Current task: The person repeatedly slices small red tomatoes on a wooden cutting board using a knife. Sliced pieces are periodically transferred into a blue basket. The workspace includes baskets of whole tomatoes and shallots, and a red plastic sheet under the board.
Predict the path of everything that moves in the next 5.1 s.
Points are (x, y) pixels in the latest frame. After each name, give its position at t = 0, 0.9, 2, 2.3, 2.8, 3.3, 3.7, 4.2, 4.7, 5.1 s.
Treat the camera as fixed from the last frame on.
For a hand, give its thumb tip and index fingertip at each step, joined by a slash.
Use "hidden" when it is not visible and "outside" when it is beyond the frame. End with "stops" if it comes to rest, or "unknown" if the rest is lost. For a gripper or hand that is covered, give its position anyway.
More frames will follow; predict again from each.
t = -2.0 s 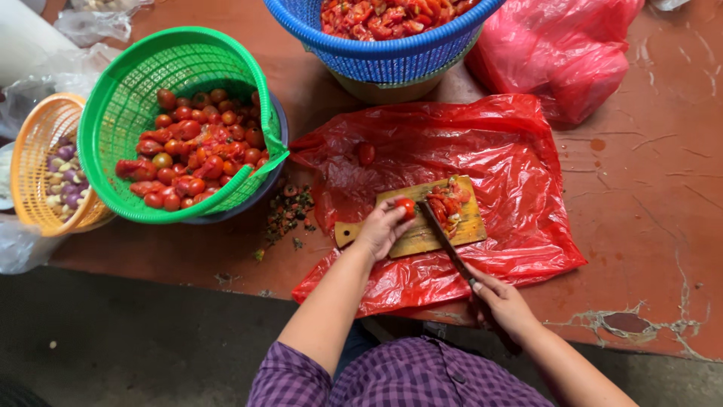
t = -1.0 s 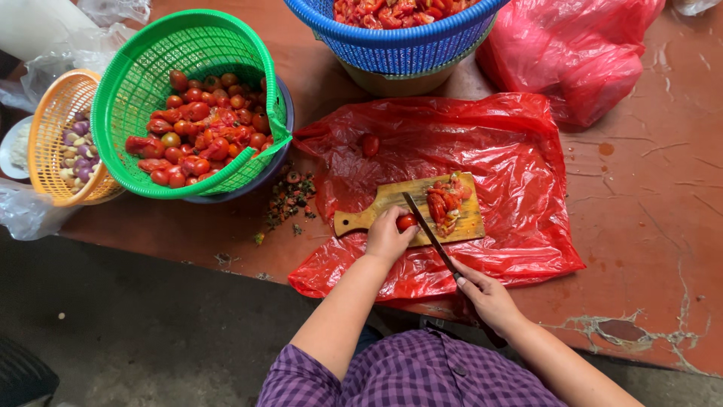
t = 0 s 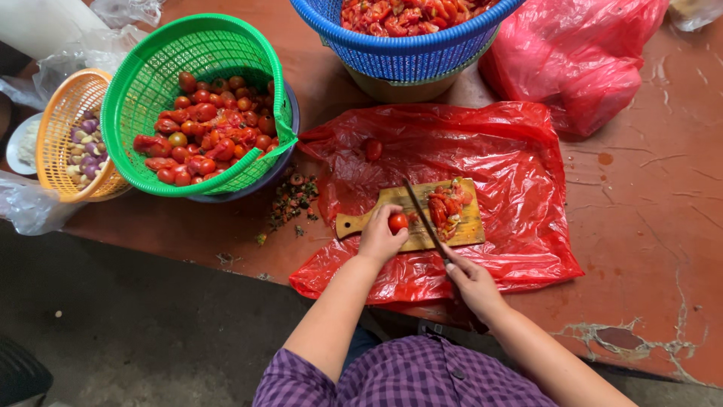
long dark knife: (443, 256) (493, 279) (445, 289) (438, 282) (435, 283) (436, 276) (444, 278) (435, 282) (431, 276) (423, 255)
small bright red tomato: (398, 223) (427, 207) (406, 213) (398, 199) (398, 203) (397, 207) stops
left hand: (404, 230)/(399, 211) (431, 215)/(425, 195) (397, 207)/(392, 185) (403, 202)/(403, 189) (391, 201)/(399, 192) (400, 213)/(401, 196) (398, 225)/(394, 203) (401, 217)/(401, 199) (402, 218)/(399, 203) (401, 218)/(396, 205)
right hand: (448, 268)/(442, 245) (502, 296)/(495, 272) (448, 300)/(449, 278) (441, 296)/(443, 274) (441, 300)/(443, 277) (443, 294)/(443, 270) (451, 296)/(449, 273) (439, 298)/(440, 276) (433, 291)/(433, 268) (428, 264)/(425, 243)

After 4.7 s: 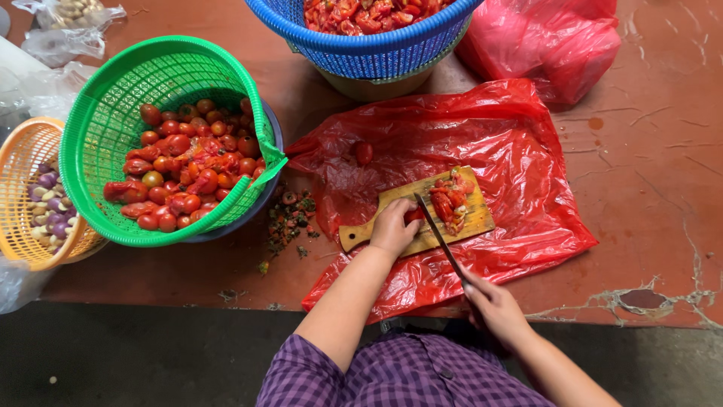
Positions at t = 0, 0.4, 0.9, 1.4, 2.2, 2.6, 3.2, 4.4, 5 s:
long dark knife: (460, 276) (447, 255) (468, 285) (442, 252) (442, 253) (466, 289) (435, 248) (448, 268) (448, 264)
left hand: (419, 221)/(413, 207) (418, 222)/(411, 210) (417, 223)/(411, 208) (416, 224)/(408, 210) (413, 224)/(407, 211) stops
right hand: (466, 291)/(460, 267) (454, 264)/(447, 243) (474, 298)/(466, 276) (447, 263)/(439, 242) (449, 268)/(442, 247) (472, 301)/(464, 278) (437, 259)/(430, 238) (454, 283)/(444, 260) (455, 280)/(447, 257)

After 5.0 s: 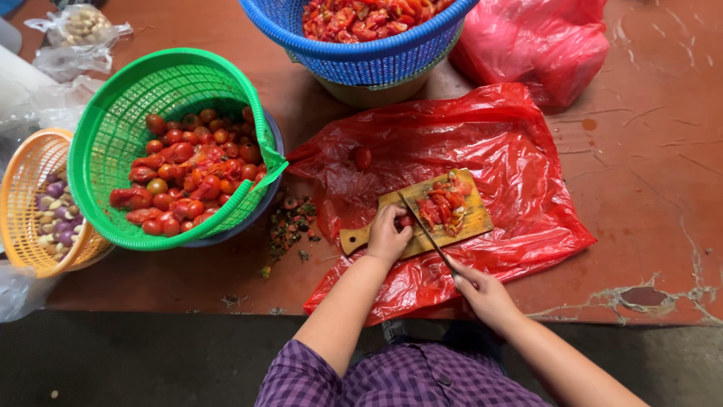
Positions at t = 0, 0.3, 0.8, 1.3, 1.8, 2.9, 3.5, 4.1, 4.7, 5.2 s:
long dark knife: (448, 266) (446, 261) (458, 272) (467, 284) (448, 260) (437, 249) (472, 283) (456, 271) (465, 280) (457, 270)
right hand: (455, 281)/(447, 259) (451, 273)/(443, 251) (463, 281)/(454, 259) (474, 298)/(465, 274) (455, 271)/(447, 254) (443, 253)/(436, 235) (481, 296)/(468, 273) (461, 278)/(450, 256) (470, 289)/(458, 270) (462, 280)/(451, 258)

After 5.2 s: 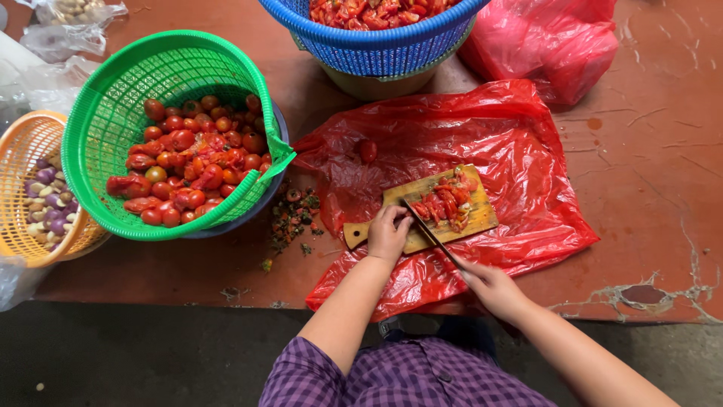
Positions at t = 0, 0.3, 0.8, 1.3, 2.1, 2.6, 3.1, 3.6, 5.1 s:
long dark knife: (460, 267) (478, 288) (439, 248) (482, 293) (447, 262) (468, 279) (477, 286) (454, 285) (519, 238)
small bright red tomato: (404, 216) (407, 214) (403, 219) (405, 214) (402, 219) (402, 219) (403, 217) (420, 212) hidden
left hand: (410, 218)/(403, 211) (410, 219)/(405, 212) (409, 220)/(404, 214) (408, 220)/(403, 214) (405, 220)/(400, 218) (406, 223)/(401, 219) (403, 219)/(401, 216) (391, 204)/(390, 196) (421, 197)/(429, 187)
right hand: (465, 277)/(454, 255) (490, 301)/(478, 281) (444, 256)/(435, 239) (487, 302)/(475, 282) (455, 272)/(445, 253) (472, 287)/(459, 266) (482, 292)/(469, 276) (463, 293)/(452, 274) (528, 247)/(518, 228)

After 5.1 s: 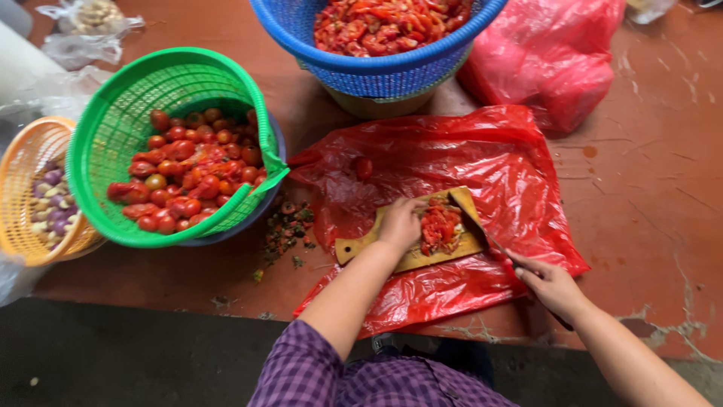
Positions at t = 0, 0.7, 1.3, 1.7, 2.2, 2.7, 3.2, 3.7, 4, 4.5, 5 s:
long dark knife: (511, 262) (458, 288) (454, 294) (444, 300) (428, 274) (452, 308) (442, 292) (453, 315) (449, 301) (452, 310) (435, 289)
small dark red tomato: (363, 167) (376, 169) (398, 241) (406, 241) (402, 245) stops
left hand: (413, 216)/(423, 207) (385, 174)/(376, 158) (404, 248)/(399, 228) (407, 247)/(402, 233) (409, 250)/(403, 236) (411, 248)/(403, 236) (406, 250)/(401, 237) stops
right hand: (519, 272)/(510, 252) (465, 299)/(458, 280) (460, 308)/(454, 285) (447, 314)/(443, 290) (426, 281)/(425, 259) (457, 323)/(452, 300) (446, 307)/(440, 283) (458, 327)/(451, 305) (454, 315)/(449, 293) (457, 327)/(451, 303) (440, 303)/(432, 280)

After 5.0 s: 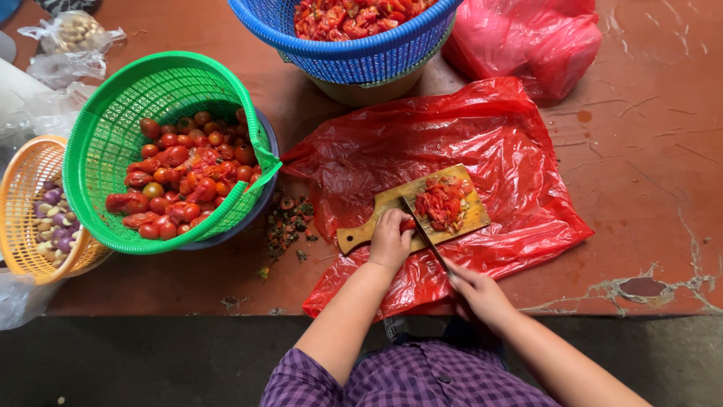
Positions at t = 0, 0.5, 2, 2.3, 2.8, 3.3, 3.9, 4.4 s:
long dark knife: (446, 269) (461, 286) (450, 273) (471, 292) (462, 287) (452, 277) (469, 290) (443, 260)
right hand: (452, 281)/(442, 260) (470, 301)/(461, 279) (458, 288)/(447, 266) (475, 300)/(465, 280) (469, 300)/(462, 280) (454, 286)/(447, 263) (475, 303)/(465, 281) (445, 271)/(438, 250)

